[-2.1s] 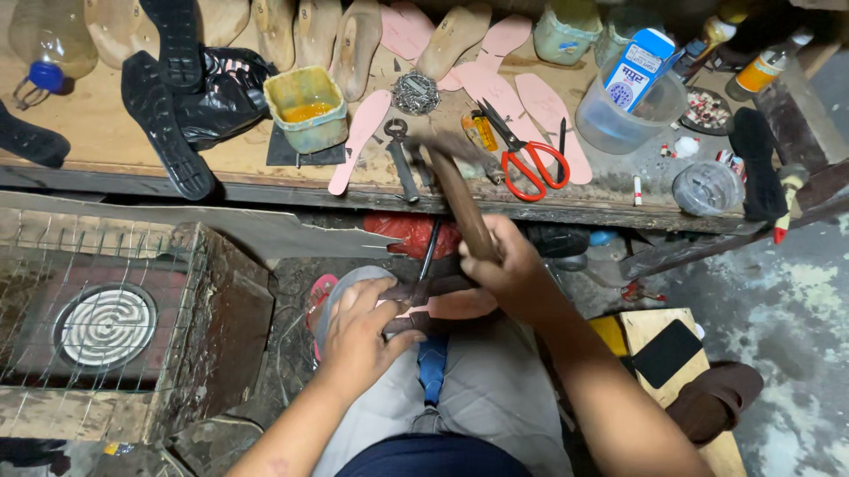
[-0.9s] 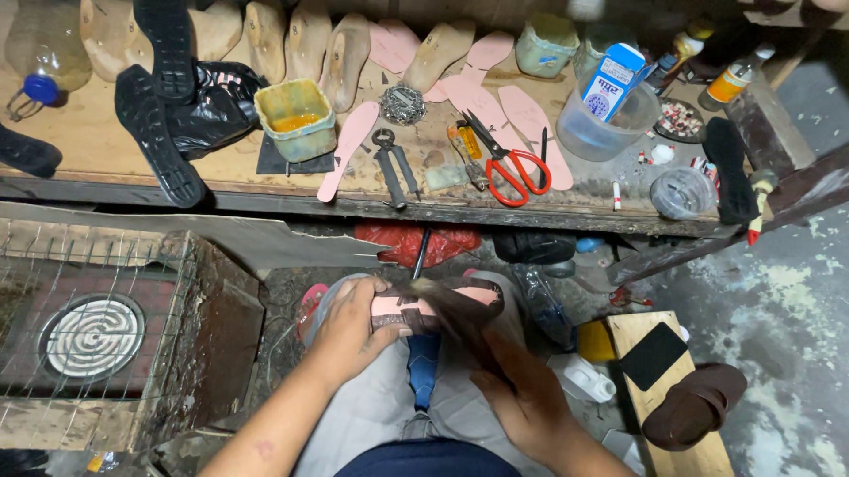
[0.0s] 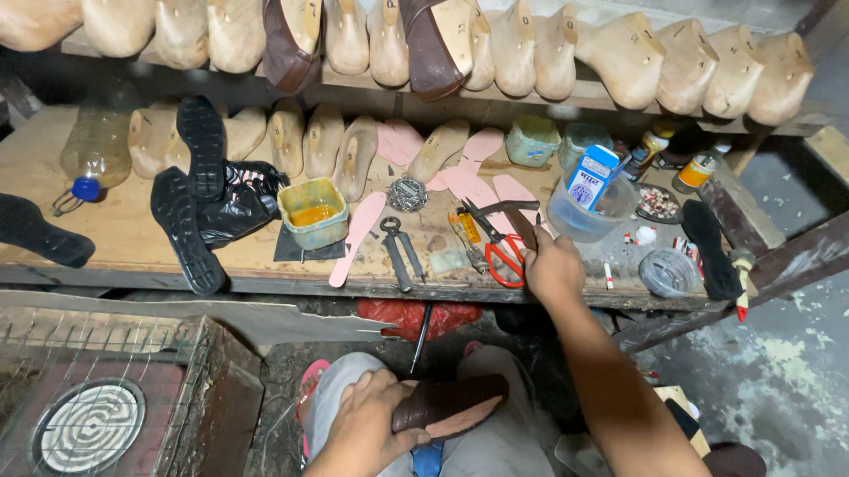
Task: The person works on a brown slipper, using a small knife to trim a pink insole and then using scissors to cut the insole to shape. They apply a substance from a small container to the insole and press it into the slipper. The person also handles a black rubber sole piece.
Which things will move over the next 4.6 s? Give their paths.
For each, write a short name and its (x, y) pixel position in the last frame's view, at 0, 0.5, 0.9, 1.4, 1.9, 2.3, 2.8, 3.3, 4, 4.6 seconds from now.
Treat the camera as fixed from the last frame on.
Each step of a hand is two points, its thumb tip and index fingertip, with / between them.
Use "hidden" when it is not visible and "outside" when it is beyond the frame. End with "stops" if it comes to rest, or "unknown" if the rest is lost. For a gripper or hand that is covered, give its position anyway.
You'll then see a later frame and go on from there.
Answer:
brown slipper on a last: (440, 407) (434, 402) (357, 377) (361, 369) (357, 367) (287, 380) (288, 323) (284, 315) (291, 326) (285, 392)
orange-handled glue brush: (466, 244) (458, 231) (377, 167) (311, 181) (320, 179) (356, 201) (368, 324) (381, 336) (387, 341) (358, 297)
left hand: (421, 443)/(418, 388) (412, 437)/(411, 382) (349, 416)/(336, 361) (336, 395)/(330, 352) (342, 408)/(325, 354) (258, 388)/(304, 375) (257, 341)/(256, 305) (266, 334)/(251, 301) (268, 340)/(268, 310) (251, 387)/(280, 366)
right hand: (524, 251)/(538, 226) (463, 245)/(475, 237) (367, 188)/(368, 180) (313, 211)/(318, 197) (315, 197)/(319, 188) (351, 208)/(347, 210) (343, 350)/(341, 324) (349, 353)/(351, 333) (359, 361)/(360, 353) (355, 312)/(347, 295)

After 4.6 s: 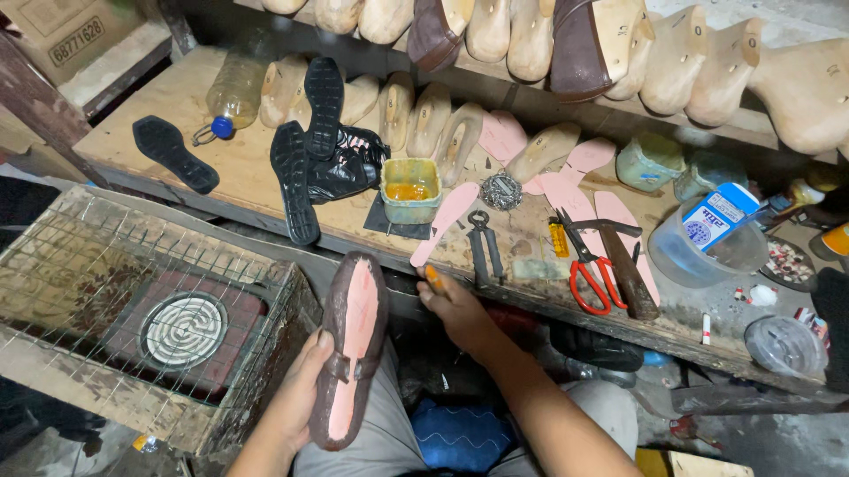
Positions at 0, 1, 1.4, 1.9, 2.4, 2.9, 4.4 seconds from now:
brown slipper on a last: (350, 350) (386, 337) (459, 254) (460, 226) (497, 227) (495, 220) (480, 218)
orange-handled glue brush: (434, 280) (544, 324) (553, 343) (562, 374) (564, 398) (520, 380) (613, 379)
pink insole: (444, 223) (504, 249) (539, 265) (566, 297) (576, 301) (467, 297) (520, 378)
left hand: (325, 337)/(351, 325) (373, 331)/(375, 311) (472, 250)/(447, 236) (487, 222)/(470, 222) (498, 256)/(480, 239) (462, 344)/(467, 328) (484, 258)/(440, 240)
right hand: (428, 293)/(422, 275) (513, 320)/(514, 314) (526, 330)/(528, 325) (541, 364)/(545, 355) (547, 383)/(555, 375) (498, 379)/(495, 364) (578, 364)/(567, 367)

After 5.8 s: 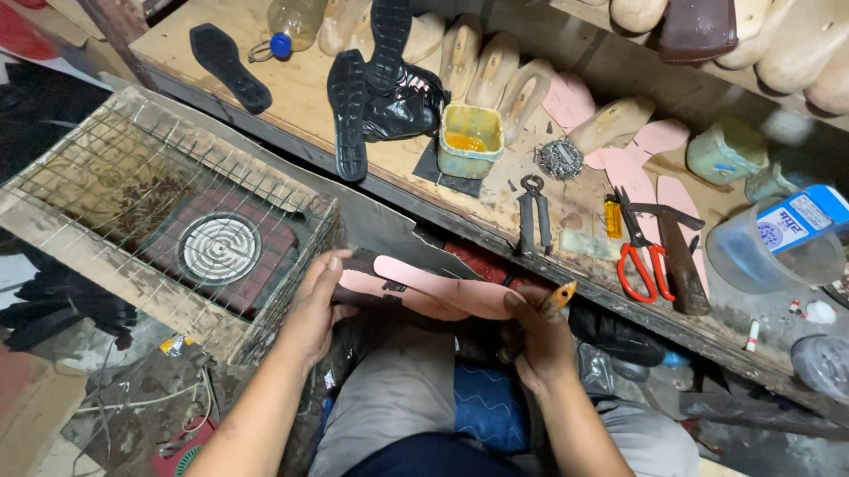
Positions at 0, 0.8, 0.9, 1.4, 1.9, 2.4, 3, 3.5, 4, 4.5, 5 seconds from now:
brown slipper on a last: (405, 294) (408, 300) (409, 301) (395, 300) (391, 302) (390, 309) (393, 307) (402, 315) (392, 346) (377, 323) (338, 193)
orange-handled glue brush: (543, 315) (516, 301) (516, 302) (516, 303) (515, 319) (514, 328) (517, 323) (539, 331) (593, 331) (581, 324) (648, 348)
pink insole: (451, 289) (410, 299) (409, 301) (394, 300) (385, 305) (388, 319) (393, 314) (413, 330) (486, 284) (477, 280) (557, 281)
left hand: (333, 263)/(350, 255) (348, 287)/(344, 262) (344, 287)/(342, 262) (329, 288)/(331, 263) (323, 290)/(328, 266) (323, 303)/(328, 273) (330, 303)/(334, 276) (346, 353)/(347, 296) (354, 414)/(344, 351) (366, 389)/(345, 328) (340, 267)/(294, 221)
right hand: (511, 296)/(514, 297) (473, 305)/(475, 300) (472, 303)/(473, 297) (470, 307)/(468, 300) (474, 325)/(471, 308) (463, 331)/(467, 333) (469, 321)/(472, 324) (494, 325)/(500, 330) (562, 307)/(563, 298) (555, 302)/(556, 291) (626, 325)/(624, 308)

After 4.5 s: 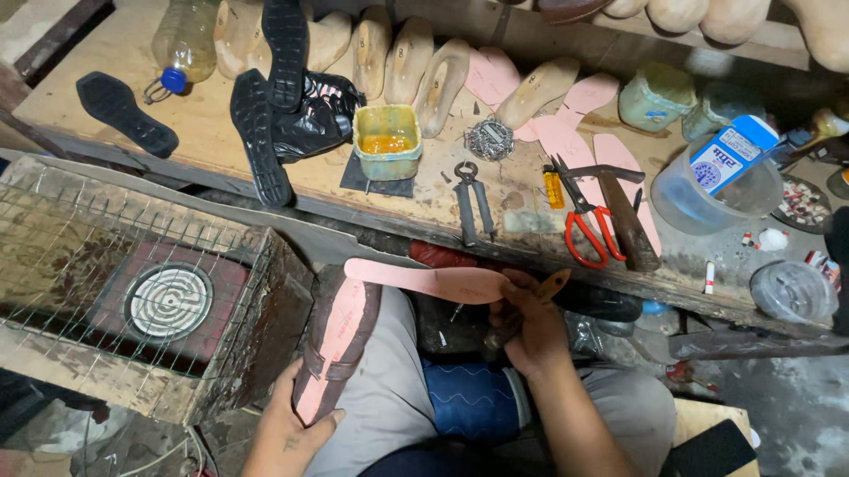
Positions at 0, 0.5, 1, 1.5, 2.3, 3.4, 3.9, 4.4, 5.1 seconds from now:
brown slipper on a last: (334, 347) (252, 227) (211, 242) (212, 247) (215, 260) stops
orange-handled glue brush: (528, 309) (597, 320) (566, 329) (548, 318) (492, 190) (499, 205) stops
pink insole: (428, 281) (509, 265) (479, 283) (434, 306) (409, 353) (410, 329) (453, 318) (469, 326) (464, 335)
red-handled scissors: (582, 209) (582, 209) (582, 209) (582, 209) (582, 209) (582, 210) (545, 262) (490, 331) (488, 341)
left hand: (338, 416)/(305, 358) (274, 302)/(211, 267) (239, 303)/(174, 275) (248, 309)/(176, 284) (402, 350)/(404, 324) (407, 306)/(413, 291) (451, 261)/(454, 247) (461, 263)/(462, 246) (459, 273)/(466, 256)
right hand: (510, 287)/(509, 275) (583, 295)/(579, 278) (553, 301)/(559, 298) (519, 298)/(518, 286) (485, 195)/(506, 179) (590, 242)/(605, 241) (526, 303)/(530, 284) (474, 351)/(471, 336) (476, 356)/(479, 371)

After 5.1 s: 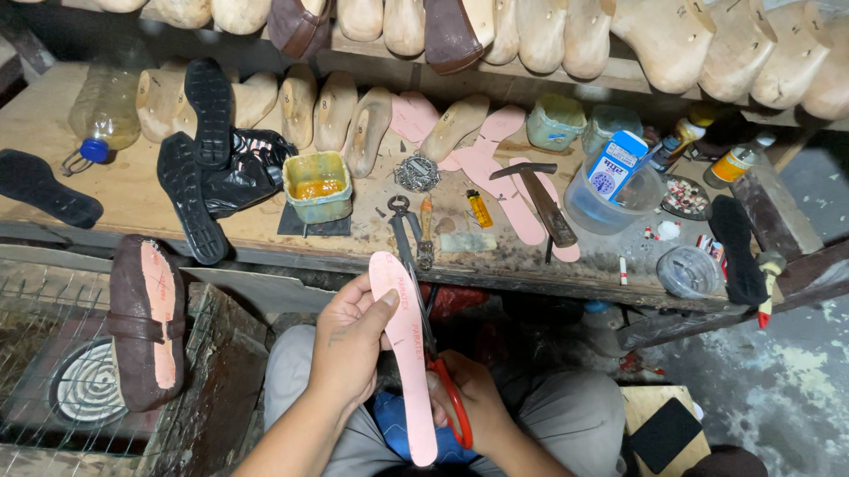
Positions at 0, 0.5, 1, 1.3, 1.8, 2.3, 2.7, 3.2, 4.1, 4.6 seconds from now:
pink insole: (406, 354) (411, 371) (405, 381) (405, 384) (387, 396) (338, 401) (319, 344) (320, 324) (341, 297) (363, 297)
red-handled scissors: (432, 358) (438, 355) (439, 357) (440, 355) (444, 357) (440, 362) (426, 362) (433, 359) (451, 379) (444, 376)
left hand: (394, 297)/(399, 280) (408, 315)/(416, 296) (415, 330)/(428, 314) (417, 336)/(431, 320) (414, 346)/(432, 321) (387, 346)/(412, 326) (397, 329)/(405, 324) (400, 327)/(405, 324) (398, 342)/(407, 341) (401, 335)/(412, 336)
right hand: (423, 374)/(430, 389) (427, 379)/(433, 378) (427, 380)/(433, 380) (428, 376)/(433, 371) (435, 382)/(435, 379) (442, 392)/(440, 395) (415, 389)/(416, 381) (424, 385)/(423, 374) (447, 406)/(461, 411) (436, 402)/(442, 396)

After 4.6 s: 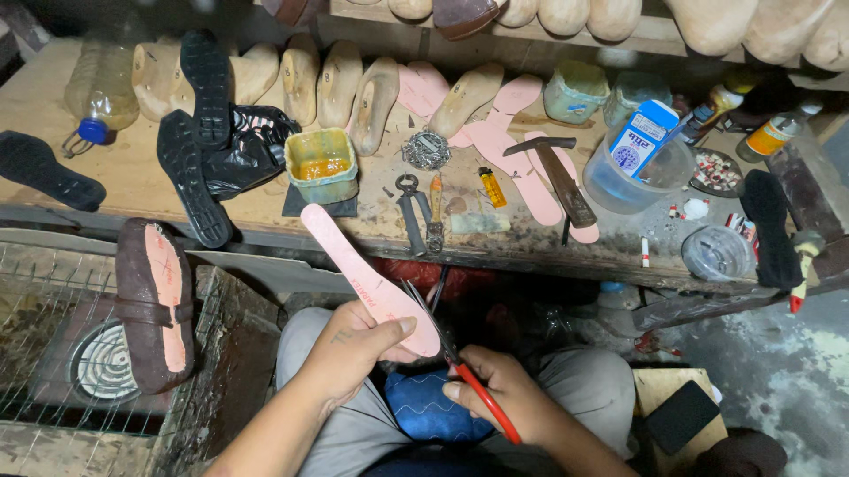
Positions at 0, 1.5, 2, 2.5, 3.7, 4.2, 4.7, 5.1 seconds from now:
orange-handled glue brush: (435, 212) (435, 212) (435, 212) (435, 212) (435, 212) (433, 196) (451, 156) (330, 159)
pink insole: (370, 284) (406, 317) (411, 327) (404, 330) (336, 340) (304, 256) (267, 168) (280, 201)
red-handled scissors: (455, 363) (452, 368) (449, 366) (443, 372) (524, 199) (509, 195) stops
left hand: (410, 324)/(421, 323) (405, 324)/(420, 324) (399, 319)/(405, 317) (401, 324)/(403, 324) (330, 333)/(340, 314) (324, 287)/(320, 261) (306, 174)/(287, 168) (311, 196)/(305, 176)
right hand: (447, 390)/(453, 383) (443, 392)/(447, 389) (435, 390)/(434, 377) (431, 391)/(442, 392) (536, 224)/(559, 207) (434, 217)/(455, 199) (447, 168)/(440, 176) (335, 175)/(328, 156)

